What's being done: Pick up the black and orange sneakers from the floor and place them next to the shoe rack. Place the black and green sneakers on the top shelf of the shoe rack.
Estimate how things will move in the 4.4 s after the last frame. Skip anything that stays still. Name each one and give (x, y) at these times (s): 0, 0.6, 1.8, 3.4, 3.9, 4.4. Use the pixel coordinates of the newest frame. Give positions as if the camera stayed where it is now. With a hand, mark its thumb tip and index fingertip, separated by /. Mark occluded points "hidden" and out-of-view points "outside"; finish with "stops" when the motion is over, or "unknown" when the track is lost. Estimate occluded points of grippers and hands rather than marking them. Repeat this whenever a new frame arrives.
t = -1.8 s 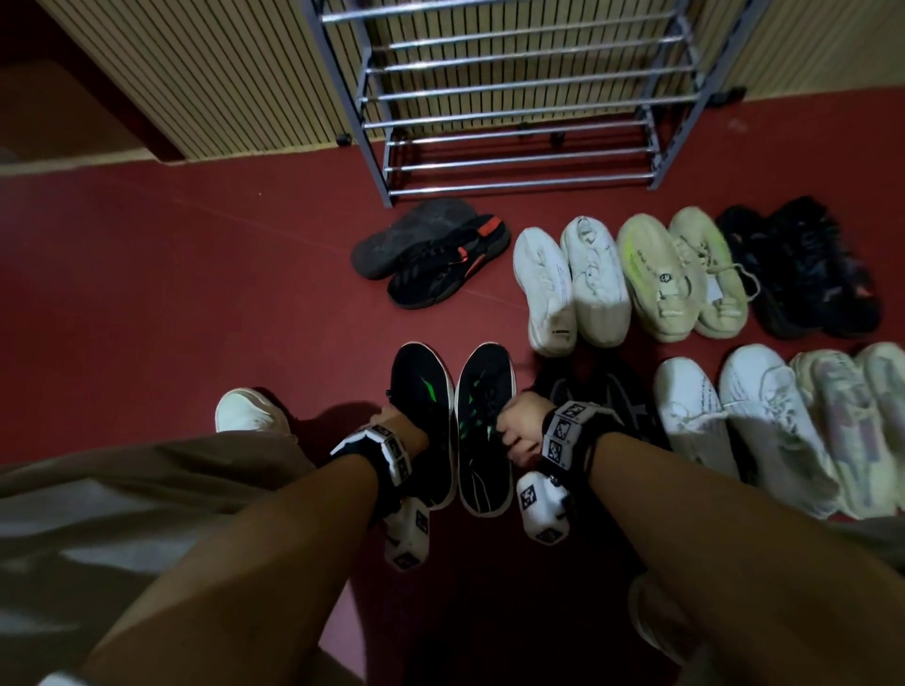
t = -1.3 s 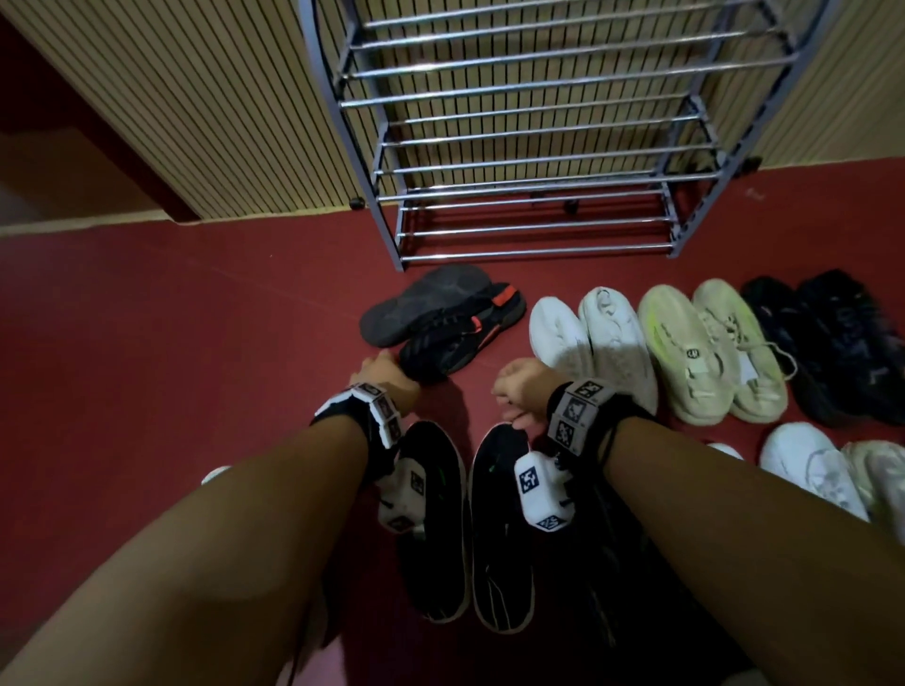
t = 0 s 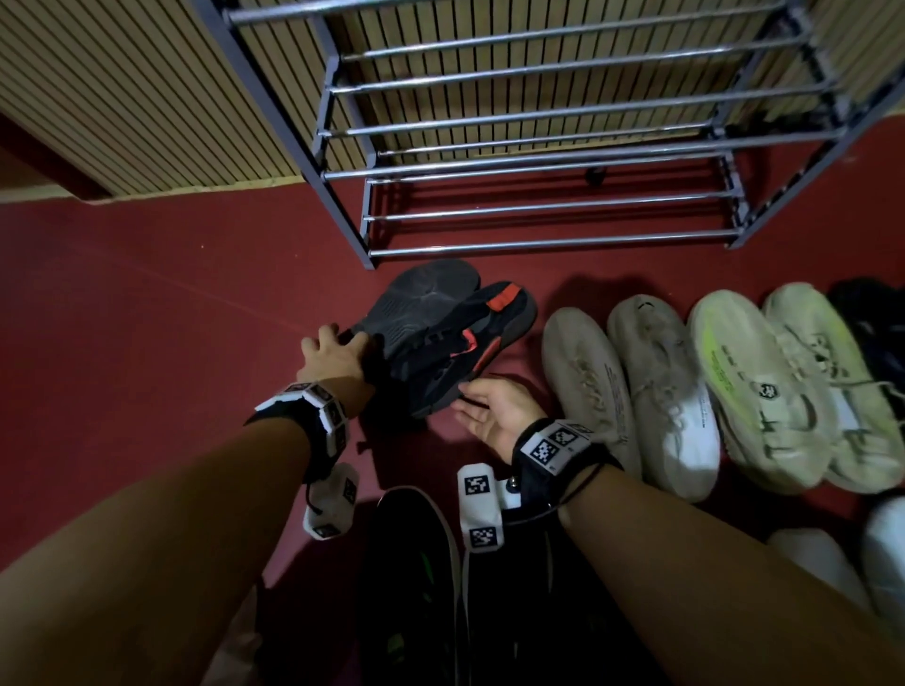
black and green sneaker: (505, 608) (505, 608) (505, 608) (504, 600) (511, 611) (546, 593)
black and orange sneaker: (414, 308) (421, 346) (423, 389) (420, 398) stops
black and orange sneaker: (461, 348) (481, 355) (498, 386) stops
left hand: (368, 385)/(363, 348) (416, 405)/(385, 382) (400, 455)/(409, 436) (398, 656)/(390, 640) unknown
right hand: (460, 394)/(457, 385) (494, 385)/(498, 372) (523, 404)/(531, 388) (524, 667)/(546, 641) outside outside

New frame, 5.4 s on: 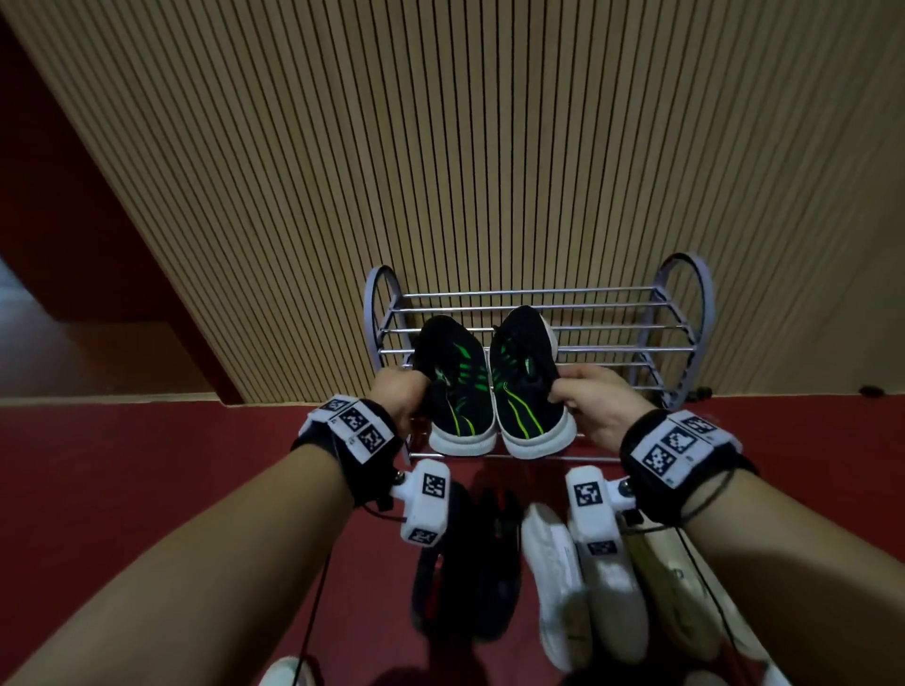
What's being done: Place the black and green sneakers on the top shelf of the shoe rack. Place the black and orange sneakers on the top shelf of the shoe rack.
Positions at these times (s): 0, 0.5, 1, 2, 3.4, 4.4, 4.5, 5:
black and green sneaker: (455, 385) (421, 345) (420, 344) (401, 325) stops
black and green sneaker: (529, 382) (481, 341) (474, 341) (454, 322) stops
black and orange sneaker: (443, 573) (443, 573) (443, 573) (443, 573) (443, 573) (443, 573) (443, 573) (446, 544)
left hand: (432, 389)/(436, 387) (406, 354)/(409, 346) (415, 352)/(419, 356) (394, 355)/(383, 347) (406, 354)/(391, 359) (460, 529)/(452, 526) (455, 556)/(449, 554) (441, 606)/(434, 619)
right hand: (553, 404)/(538, 385) (497, 354)/(490, 340) (491, 378)/(478, 345) (465, 350)/(465, 327) (451, 355)/(459, 343) (518, 546)/(522, 553) (516, 566)/(525, 572) (497, 602)/(503, 607)

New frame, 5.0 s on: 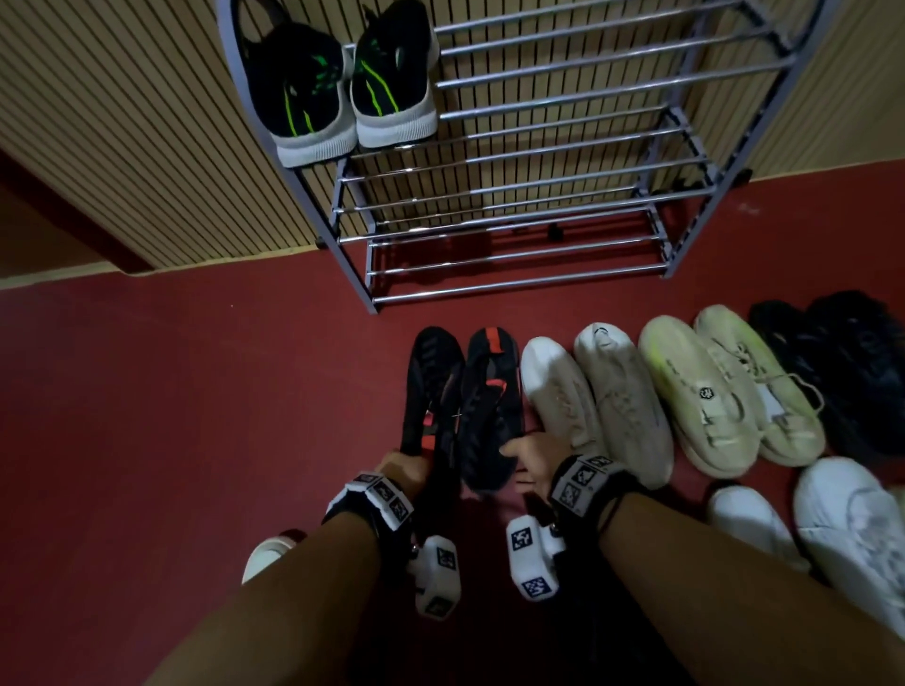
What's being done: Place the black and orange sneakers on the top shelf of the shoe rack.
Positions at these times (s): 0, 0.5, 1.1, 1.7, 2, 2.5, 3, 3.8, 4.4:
black and orange sneaker: (433, 399) (431, 401) (420, 387) (551, 94) (530, 53) (499, 83) (490, 64) (492, 54) (486, 50)
black and orange sneaker: (491, 407) (489, 395) (512, 344) (686, 87) (644, 65) (585, 81) (573, 63) (571, 54) (569, 45)
left hand: (435, 464)/(430, 475) (425, 458)/(405, 457) (414, 416)/(410, 409) (522, 210)/(501, 206) (508, 128)/(478, 128) (478, 127)/(466, 129) (474, 103)/(464, 106) (500, 107)/(468, 100) (493, 101)/(460, 101)
right hand: (499, 451)/(506, 452) (495, 446)/(500, 439) (553, 382)/(555, 384) (855, 131)/(837, 110) (749, 99)/(723, 64) (643, 105)/(625, 79) (626, 91)/(614, 52) (611, 89)/(612, 66) (593, 92)/(610, 64)

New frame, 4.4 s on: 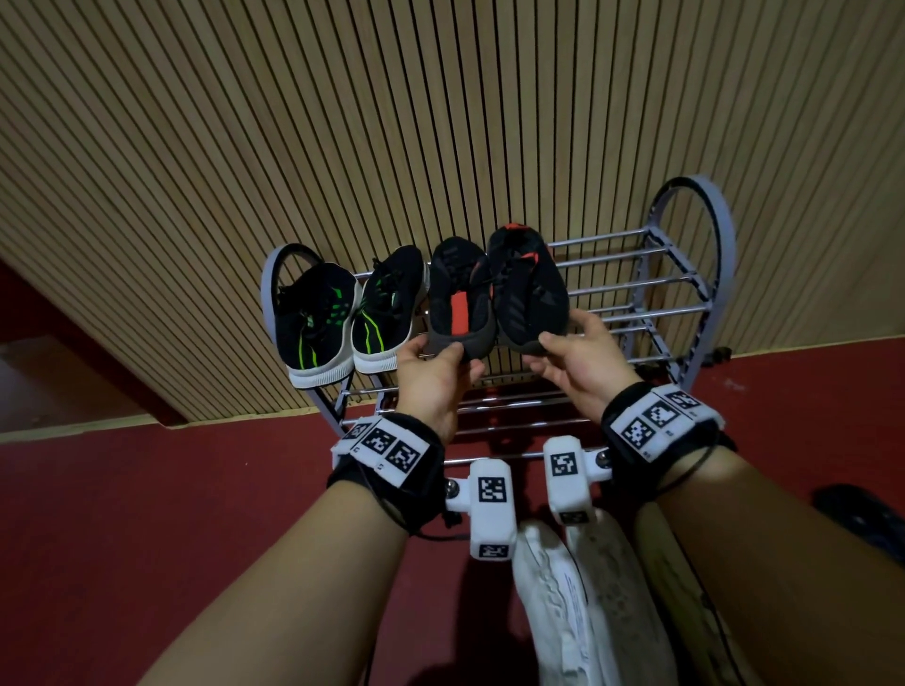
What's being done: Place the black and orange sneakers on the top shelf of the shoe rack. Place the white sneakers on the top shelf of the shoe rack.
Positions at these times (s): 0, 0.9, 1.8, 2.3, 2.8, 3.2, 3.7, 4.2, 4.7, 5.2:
white sneaker: (556, 608) (556, 608) (555, 617) (555, 612) (555, 607) (587, 543) (623, 364) (588, 281) (597, 268) (596, 270)
white sneaker: (622, 601) (622, 601) (616, 605) (613, 599) (621, 587) (682, 507) (741, 325) (677, 264) (673, 255) (665, 260)
left hand: (457, 346)/(436, 338) (522, 450)/(514, 435) outside unknown
right hand: (541, 337)/(556, 311) (564, 431)/(572, 405) outside (652, 682)/(660, 679) outside/(656, 671) (788, 655)/(775, 639) (896, 464)/(829, 429) (735, 325)/(707, 314) (711, 315)/(695, 305) (710, 298)/(701, 294)

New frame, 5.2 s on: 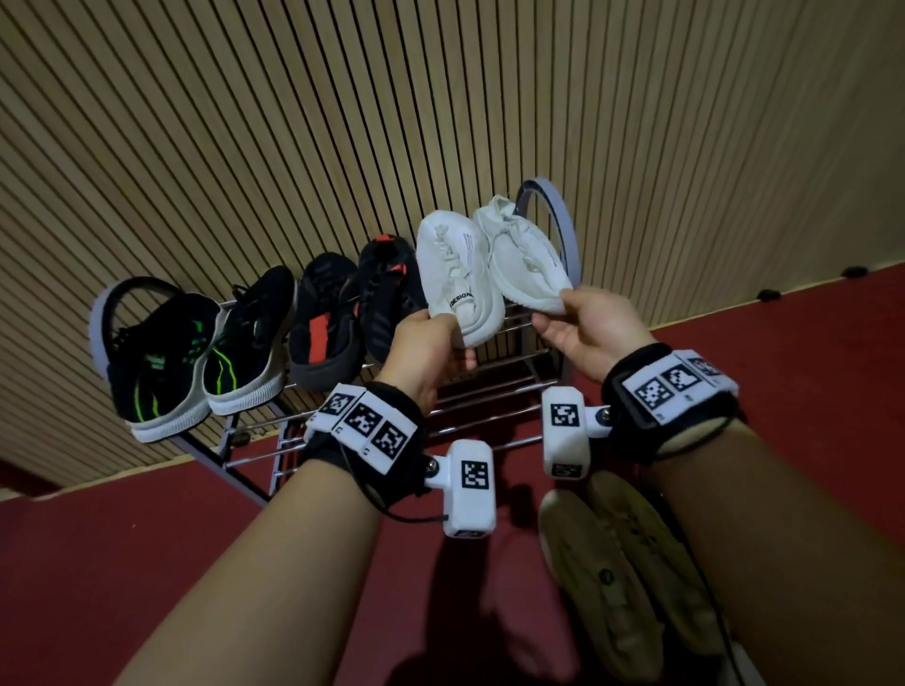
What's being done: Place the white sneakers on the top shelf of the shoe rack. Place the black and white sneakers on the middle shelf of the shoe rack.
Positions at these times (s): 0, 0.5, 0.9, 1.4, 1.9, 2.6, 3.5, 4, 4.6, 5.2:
left hand: (453, 333)/(465, 322) (481, 314)/(443, 314) (491, 343)/(476, 277) (484, 331)/(481, 290) (487, 335)/(483, 302) (498, 436)/(486, 352) outside outside outside outside
right hand: (555, 295)/(551, 291) (525, 317)/(530, 279) (533, 313)/(520, 271) (532, 321)/(501, 293) (533, 335)/(505, 300) (540, 439)/(525, 375) outside unknown

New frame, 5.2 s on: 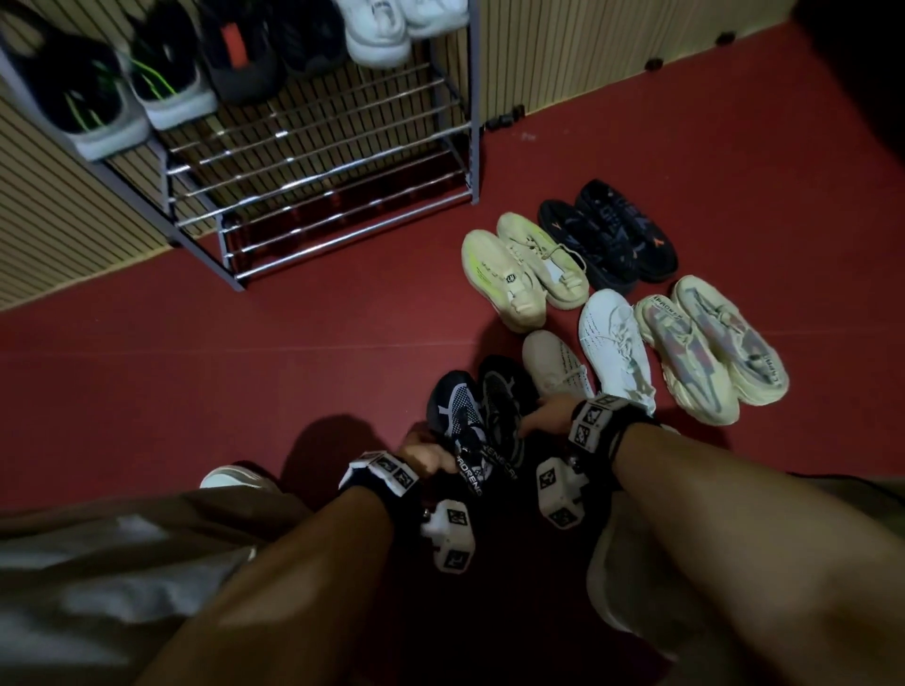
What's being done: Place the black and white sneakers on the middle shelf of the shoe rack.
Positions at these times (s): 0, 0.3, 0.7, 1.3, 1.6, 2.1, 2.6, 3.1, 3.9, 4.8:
black and white patterned sneaker: (462, 430) (444, 384) (361, 296) (265, 239) (254, 239) (250, 243) (242, 236) (228, 227) (203, 231) (202, 232)
black and white patterned sneaker: (508, 410) (495, 350) (415, 262) (324, 211) (316, 211) (307, 221) (297, 216) (284, 213) (260, 211) (260, 218)
left hand: (455, 473)/(448, 442) (422, 417)/(422, 417) (308, 324)/(318, 311) (218, 230)/(223, 224) (214, 231)/(209, 214) (220, 230)/(219, 227) (218, 230)/(210, 226) (200, 207)/(205, 204) (196, 221)/(199, 215) (188, 210)/(186, 213)
right hand: (511, 438)/(528, 423) (491, 366)/(504, 366) (394, 249)/(398, 248) (299, 175)/(294, 175) (293, 172)/(288, 168) (285, 192)/(286, 191) (275, 204)/(280, 175) (260, 197)/(273, 171) (246, 205)/(248, 179) (245, 193)/(263, 183)

